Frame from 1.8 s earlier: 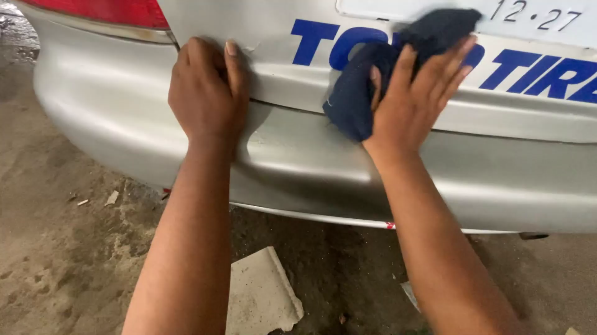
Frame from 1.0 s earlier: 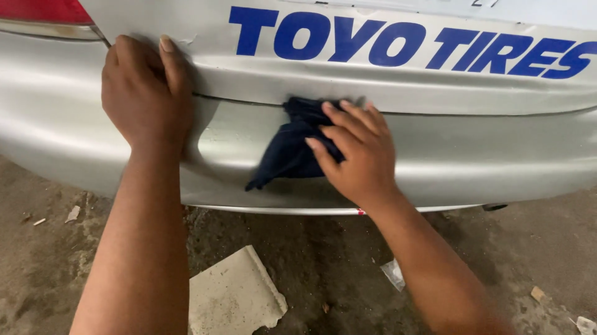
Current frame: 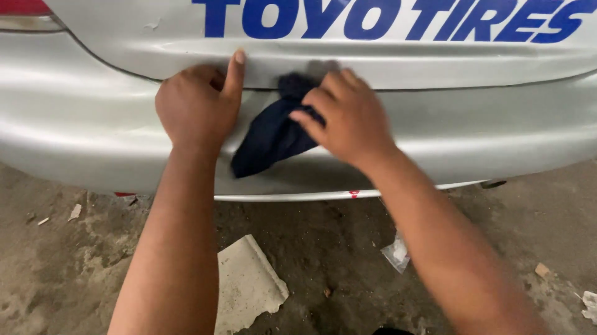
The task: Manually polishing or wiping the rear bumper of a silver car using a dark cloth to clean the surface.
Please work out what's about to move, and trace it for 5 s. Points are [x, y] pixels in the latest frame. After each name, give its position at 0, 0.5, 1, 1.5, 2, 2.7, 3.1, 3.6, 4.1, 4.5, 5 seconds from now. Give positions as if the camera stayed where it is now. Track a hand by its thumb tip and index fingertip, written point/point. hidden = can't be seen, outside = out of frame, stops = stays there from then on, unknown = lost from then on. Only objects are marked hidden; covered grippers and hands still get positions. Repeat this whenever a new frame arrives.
dark navy cloth: [285, 126] [288, 63] [312, 55] [319, 56] [337, 53] [326, 60] [362, 65] [388, 60] [362, 76] [336, 99] [366, 102]
left hand: [241, 55]/[216, 108] [307, 60]/[267, 61] [268, 31]/[249, 60] [264, 40]/[248, 64] [263, 42]/[250, 64] [258, 42]/[243, 66] [257, 40]/[242, 75] [258, 38]/[245, 73] [258, 40]/[243, 71] [332, 74]/[296, 92] [306, 63]/[277, 95]
right hand: [294, 115]/[310, 103] [301, 67]/[293, 45] [332, 47]/[338, 5] [341, 39]/[342, 14] [367, 31]/[374, 9] [333, 70]/[337, 43] [390, 51]/[404, 37] [416, 51]/[427, 28] [375, 84]/[388, 63] [349, 112]/[352, 100] [395, 103]/[405, 93]

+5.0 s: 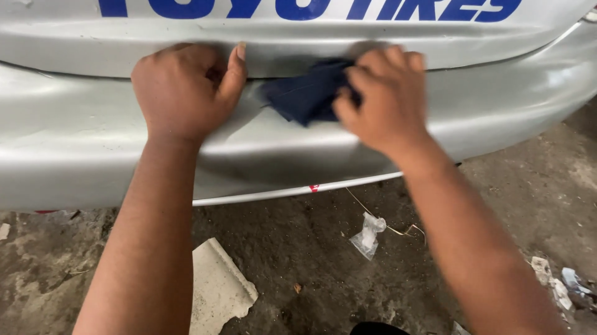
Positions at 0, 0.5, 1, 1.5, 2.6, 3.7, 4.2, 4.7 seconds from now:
dark navy cloth: [312, 91] [285, 110] [327, 110] [219, 122] [16, 145] [295, 127] [415, 93] [426, 90]
left hand: [238, 49]/[210, 87] [247, 46]/[223, 85] [236, 50]/[224, 83] [150, 26]/[151, 78] outside [281, 32]/[269, 77] [428, 129]/[421, 86] [386, 87]/[373, 94]
right hand: [342, 91]/[353, 80] [302, 103]/[300, 103] [342, 107]/[349, 84] [244, 114]/[237, 87] [20, 129]/[2, 98] [298, 115]/[291, 91] [407, 109]/[413, 87] [444, 87]/[487, 100]

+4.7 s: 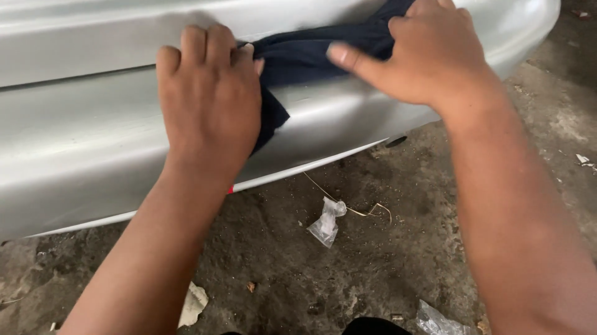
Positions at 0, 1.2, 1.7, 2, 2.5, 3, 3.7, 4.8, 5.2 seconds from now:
dark navy cloth: [312, 58] [416, 37] [349, 43] [283, 57] [99, 89] outside outside [234, 85] [231, 92]
left hand: [258, 60]/[238, 72] [421, 67]/[414, 19] [380, 83]/[360, 33] [295, 105]/[273, 52] [37, 120]/[74, 89] outside outside [269, 82]/[170, 40] [258, 92]/[181, 52]
right hand: [333, 51]/[399, 60] [439, 15]/outside [384, 32]/[408, 30] [328, 54]/[339, 69] [169, 88]/[188, 103] [15, 101]/[46, 108] outside [251, 90]/[332, 52] [251, 97]/[296, 44]

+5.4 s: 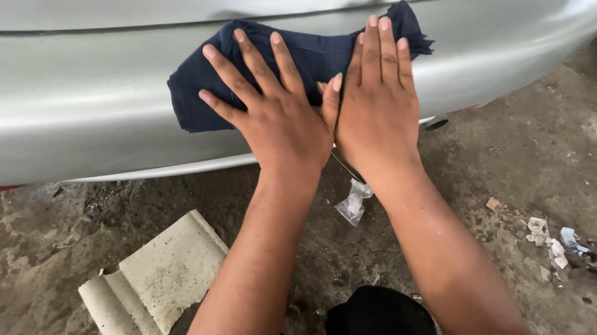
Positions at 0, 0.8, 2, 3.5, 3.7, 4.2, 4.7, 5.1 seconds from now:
dark navy cloth: [306, 67] [328, 52] [365, 73] [390, 69] [401, 52] [415, 36] [426, 65] [454, 36]
left hand: [336, 75]/[272, 30] [377, 44]/[296, 11] [415, 87]/[362, 35] [433, 89]/[396, 36] [457, 60]/[411, 11] [471, 35]/outside [464, 84]/[433, 34] [504, 47]/[457, 4]
right hand: [332, 78]/[363, 32] [361, 55]/[380, 12] [399, 89]/[411, 40] [406, 86]/[443, 42] [422, 60]/[452, 18] [433, 37]/outside [442, 82]/[478, 41] [500, 49]/[510, 9]

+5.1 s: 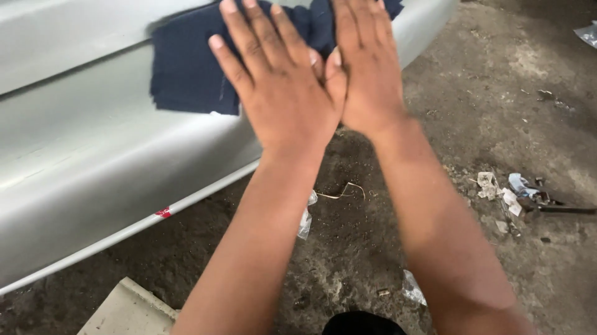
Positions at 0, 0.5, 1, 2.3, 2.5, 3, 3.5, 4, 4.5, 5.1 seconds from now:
dark navy cloth: [280, 45] [308, 27] [309, 61] [254, 81] [245, 85] [214, 54] [200, 94] [135, 86] [132, 99] [123, 111]
left hand: [335, 47]/[272, 5] [357, 26]/outside [351, 75]/[308, 26] [286, 99]/[246, 48] [276, 104]/[238, 54] [236, 61]/[193, 16] [224, 122]/[182, 66] [166, 118]/[86, 55] [154, 157]/[69, 105] outside
right hand: [331, 50]/outside [354, 26]/outside [350, 77]/[369, 13] [284, 92]/[317, 28] [272, 96]/[306, 30] [241, 51]/outside [224, 102]/[260, 35] [164, 87]/[219, 10] [152, 92]/[212, 16] [155, 107]/[208, 29]

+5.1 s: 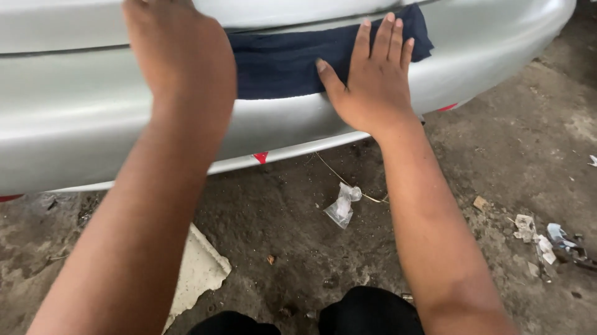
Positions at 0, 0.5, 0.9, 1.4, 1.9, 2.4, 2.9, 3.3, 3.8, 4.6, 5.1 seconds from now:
dark navy cloth: [294, 63] [285, 51] [273, 76] [265, 77] [252, 56] [250, 91] [212, 56] [207, 56] [204, 95] [182, 64] [178, 76]
left hand: [186, 42]/[200, 60] [289, 64]/[264, 28] [294, 106]/[259, 59] [282, 102]/[249, 56] [269, 79]/[238, 38] [262, 121]/[235, 75] [214, 71]/[196, 39] [208, 82]/[188, 43] [221, 121]/[189, 77] [165, 69]/[154, 42] [174, 97]/[149, 59]
right hand: [320, 65]/[367, 22] [315, 43]/outside [305, 79]/[320, 36] [291, 77]/[302, 39] [280, 64]/[281, 31] [262, 112]/[274, 70] [224, 73]/[241, 31] [228, 74]/[243, 29] [212, 109]/[236, 66] [196, 69]/[220, 33] [192, 102]/[215, 46]

